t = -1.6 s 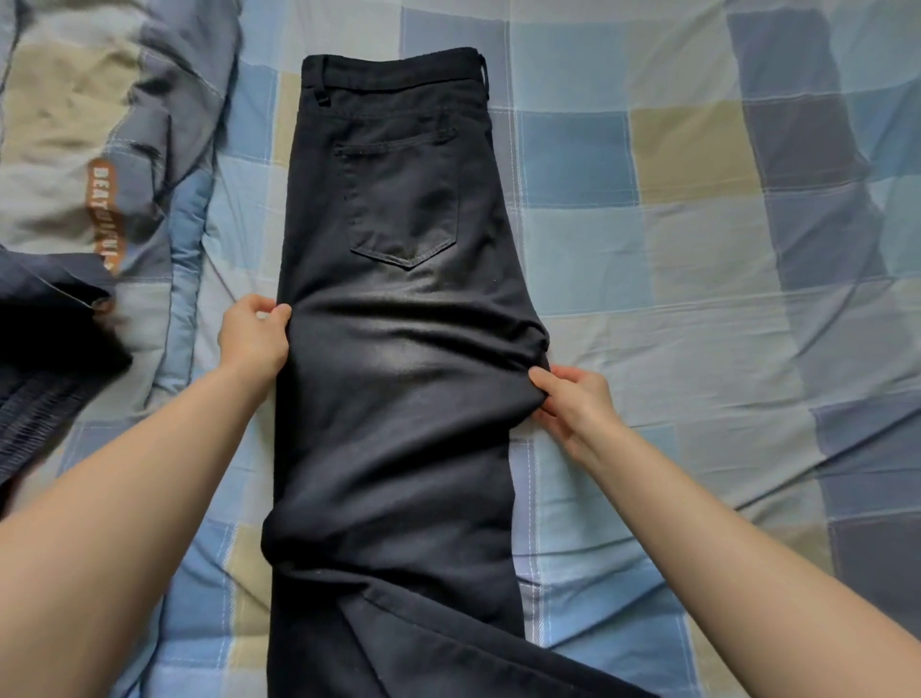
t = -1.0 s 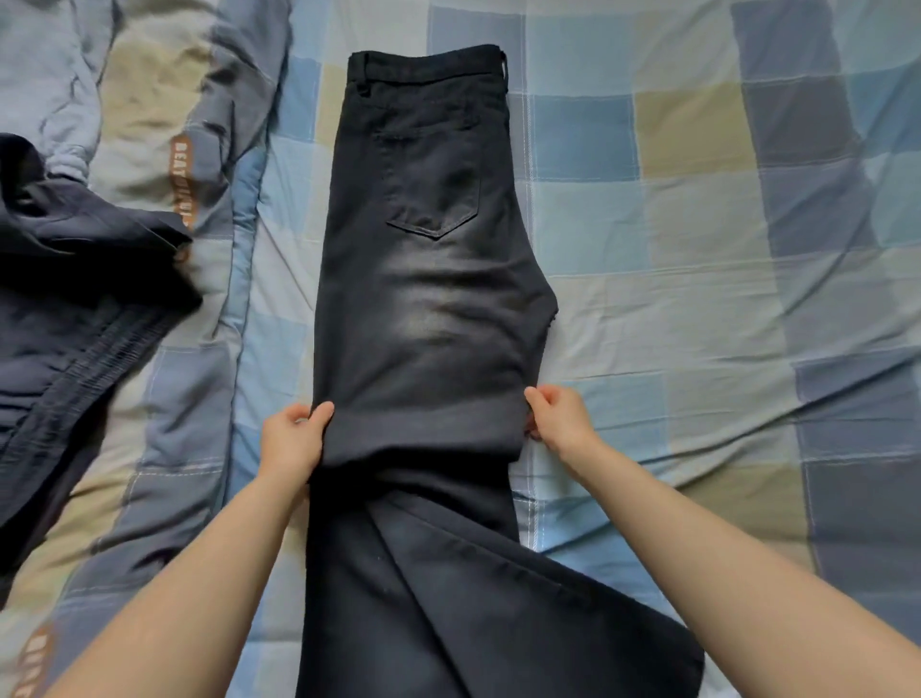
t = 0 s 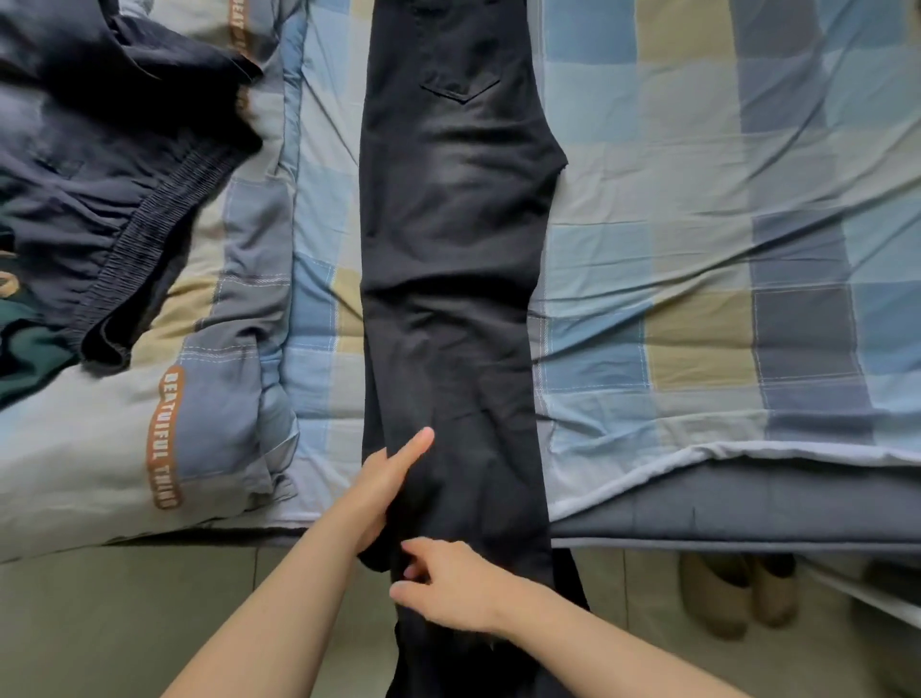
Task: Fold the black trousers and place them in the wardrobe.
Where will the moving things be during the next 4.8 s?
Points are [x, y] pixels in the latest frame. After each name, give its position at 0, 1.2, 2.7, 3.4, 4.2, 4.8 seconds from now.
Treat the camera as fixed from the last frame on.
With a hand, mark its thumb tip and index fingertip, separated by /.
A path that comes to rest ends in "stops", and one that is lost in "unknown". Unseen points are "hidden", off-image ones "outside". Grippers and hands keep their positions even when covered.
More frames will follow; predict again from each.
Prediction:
black trousers: [458, 288] [448, 318] [437, 230] [462, 202] [452, 232] [448, 273]
left hand: [437, 434]/[438, 449] [392, 574]/[390, 580] [306, 346]/[332, 355] [401, 309]/[398, 314] [375, 426]/[383, 424] [370, 485]/[359, 504]
right hand: [394, 585]/[400, 548] [522, 544]/[515, 563] [580, 353]/[566, 371] [521, 328]/[537, 335] [518, 421]/[511, 431] [532, 494]/[533, 488]

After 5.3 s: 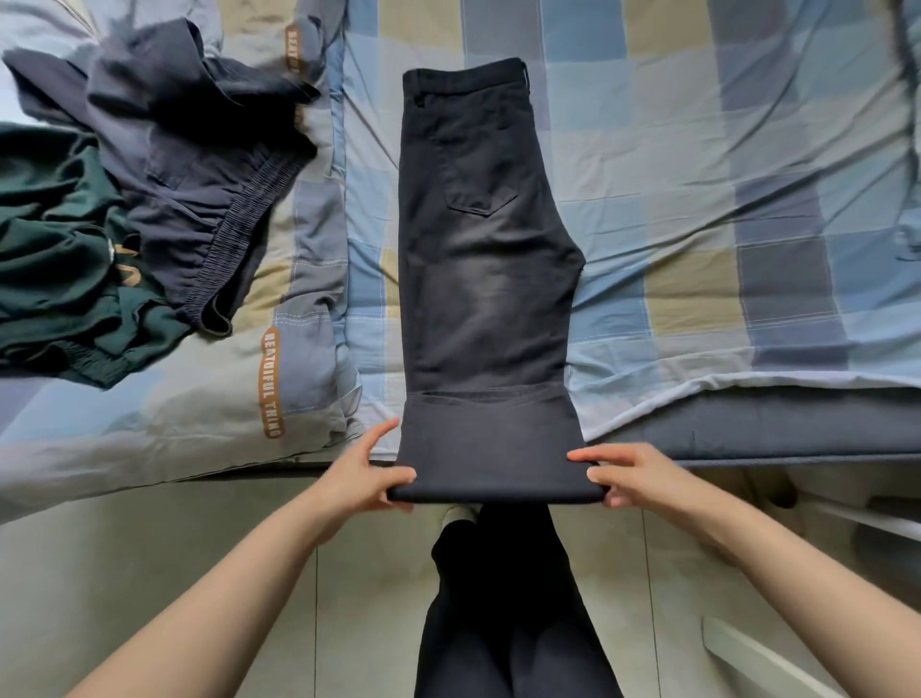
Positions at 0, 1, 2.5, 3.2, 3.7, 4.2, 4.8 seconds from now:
black trousers: [486, 295] [477, 219] [481, 262] [482, 253] [475, 250] [478, 257] [476, 265]
left hand: [414, 478]/[414, 433] [432, 315]/[412, 308] [444, 282]/[431, 278] [521, 325]/[500, 323] [528, 281]/[504, 280] [440, 281]/[461, 263] [424, 324]/[459, 310]
right hand: [590, 480]/[566, 463] [528, 311]/[540, 308] [563, 297]/[558, 297] [564, 282]/[577, 289] [521, 245]/[509, 299] [555, 262]/[525, 256] [542, 291]/[511, 293]

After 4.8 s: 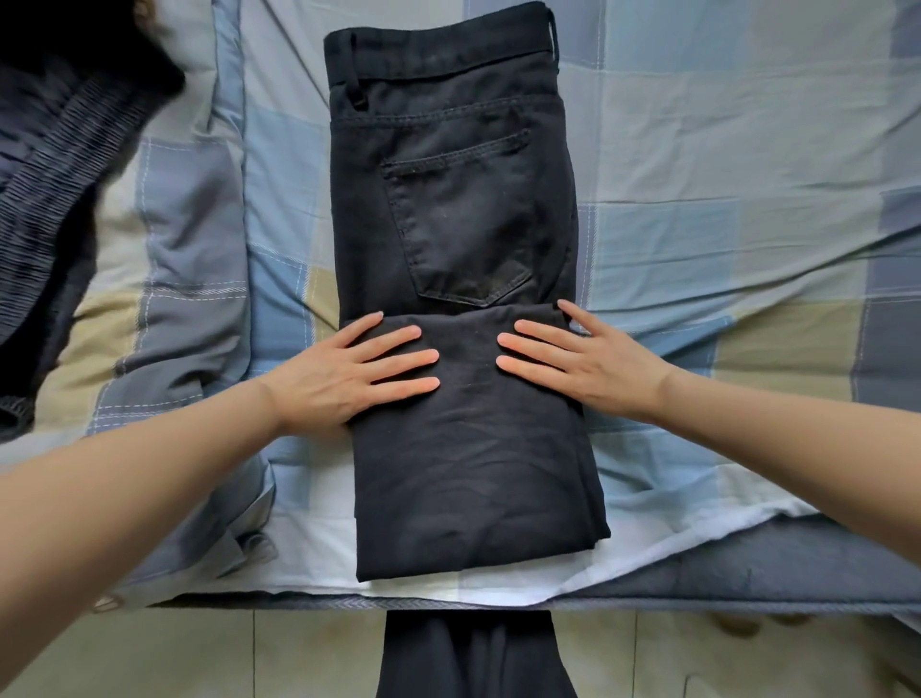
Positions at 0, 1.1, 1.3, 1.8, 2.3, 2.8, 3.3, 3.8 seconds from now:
black trousers: [460, 302] [472, 287] [471, 335] [470, 332] [477, 337] [495, 416] hidden hidden
left hand: [373, 396]/[429, 374] [376, 365]/[383, 360] [390, 443]/[371, 474] [374, 368]/[377, 357] [378, 347]/[337, 335] [388, 416]/[342, 344] unknown
right hand: [561, 358]/[512, 350] [599, 305]/[582, 329] [613, 365]/[598, 395] [595, 204]/[592, 231] [565, 294]/[601, 284] [619, 411]/[660, 353] unknown

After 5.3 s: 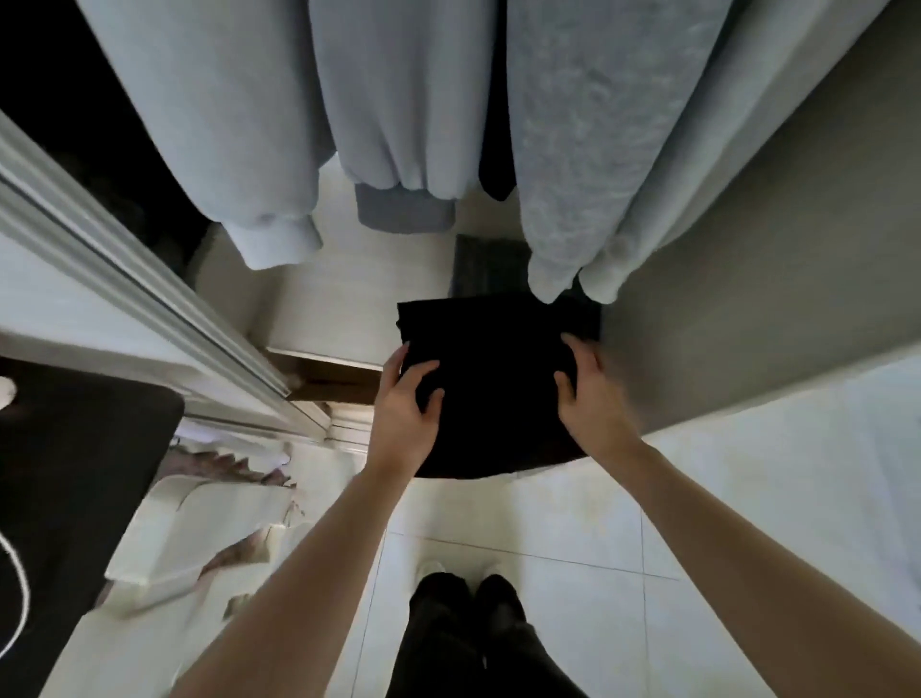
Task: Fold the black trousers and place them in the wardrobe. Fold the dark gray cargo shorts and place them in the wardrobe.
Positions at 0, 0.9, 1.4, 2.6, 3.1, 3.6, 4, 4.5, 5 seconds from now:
black trousers: [497, 386] [519, 310] [519, 313] hidden hidden hidden hidden hidden hidden
left hand: [435, 392]/[434, 365] [452, 346]/[463, 307] [443, 370]/[446, 329] outside outside outside outside outside outside
right hand: [561, 374]/[565, 334] [567, 342]/[565, 306] [549, 390]/[561, 349] outside outside outside outside outside outside

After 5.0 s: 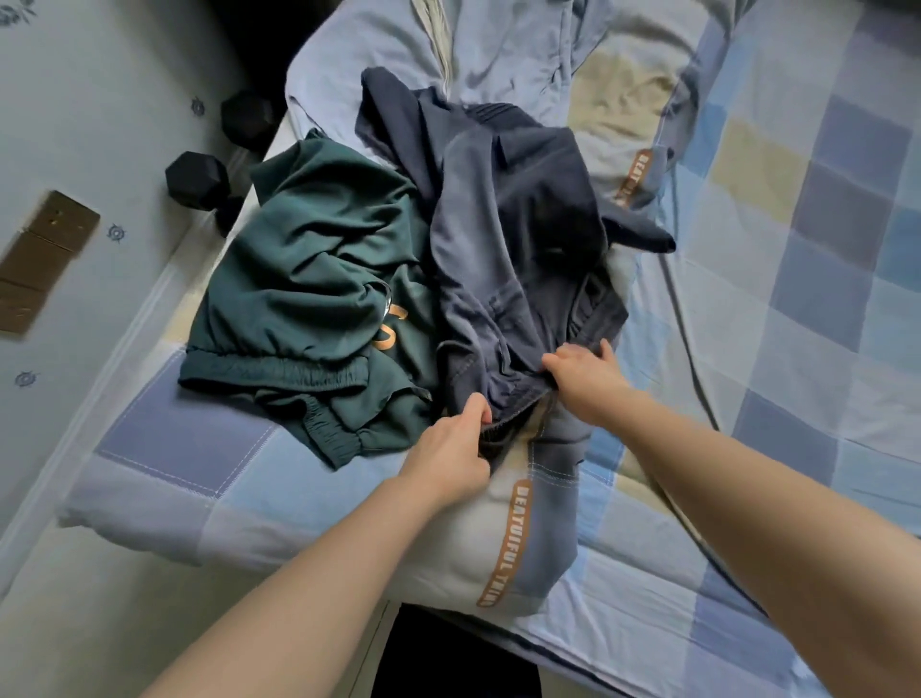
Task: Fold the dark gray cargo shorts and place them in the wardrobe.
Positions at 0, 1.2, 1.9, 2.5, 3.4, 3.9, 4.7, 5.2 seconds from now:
dark gray cargo shorts: [511, 259] outside hidden hidden hidden hidden outside [907, 590]

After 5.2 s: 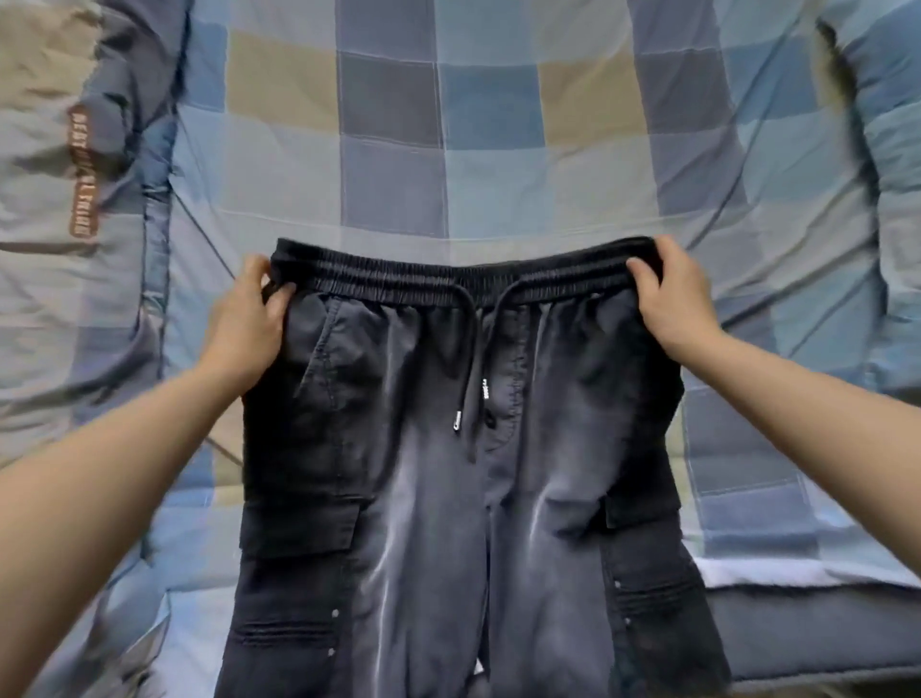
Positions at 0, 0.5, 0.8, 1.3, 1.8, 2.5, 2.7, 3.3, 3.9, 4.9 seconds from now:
dark gray cargo shorts: [468, 482] [472, 380] [472, 380] [509, 397] [527, 400] [469, 374] [452, 375] [345, 397] [328, 386] [353, 395]
left hand: [285, 285]/[272, 283] [404, 328]/[388, 281] [501, 469]/[492, 413] [469, 491]/[473, 426] [635, 501]/[616, 471] [592, 495]/[596, 475] [593, 516]/[608, 485] [287, 529]/[296, 527] [221, 520]/[210, 536] [253, 532]/[274, 540]
right hand: [635, 255]/[644, 252] [601, 275]/[633, 260] [650, 393]/[672, 395] [705, 476]/[728, 496] [681, 521]/[677, 484] [598, 276]/[598, 302] [577, 266]/[581, 271] [387, 197]/[399, 201] [293, 193]/[298, 179] [474, 397]/[493, 391]

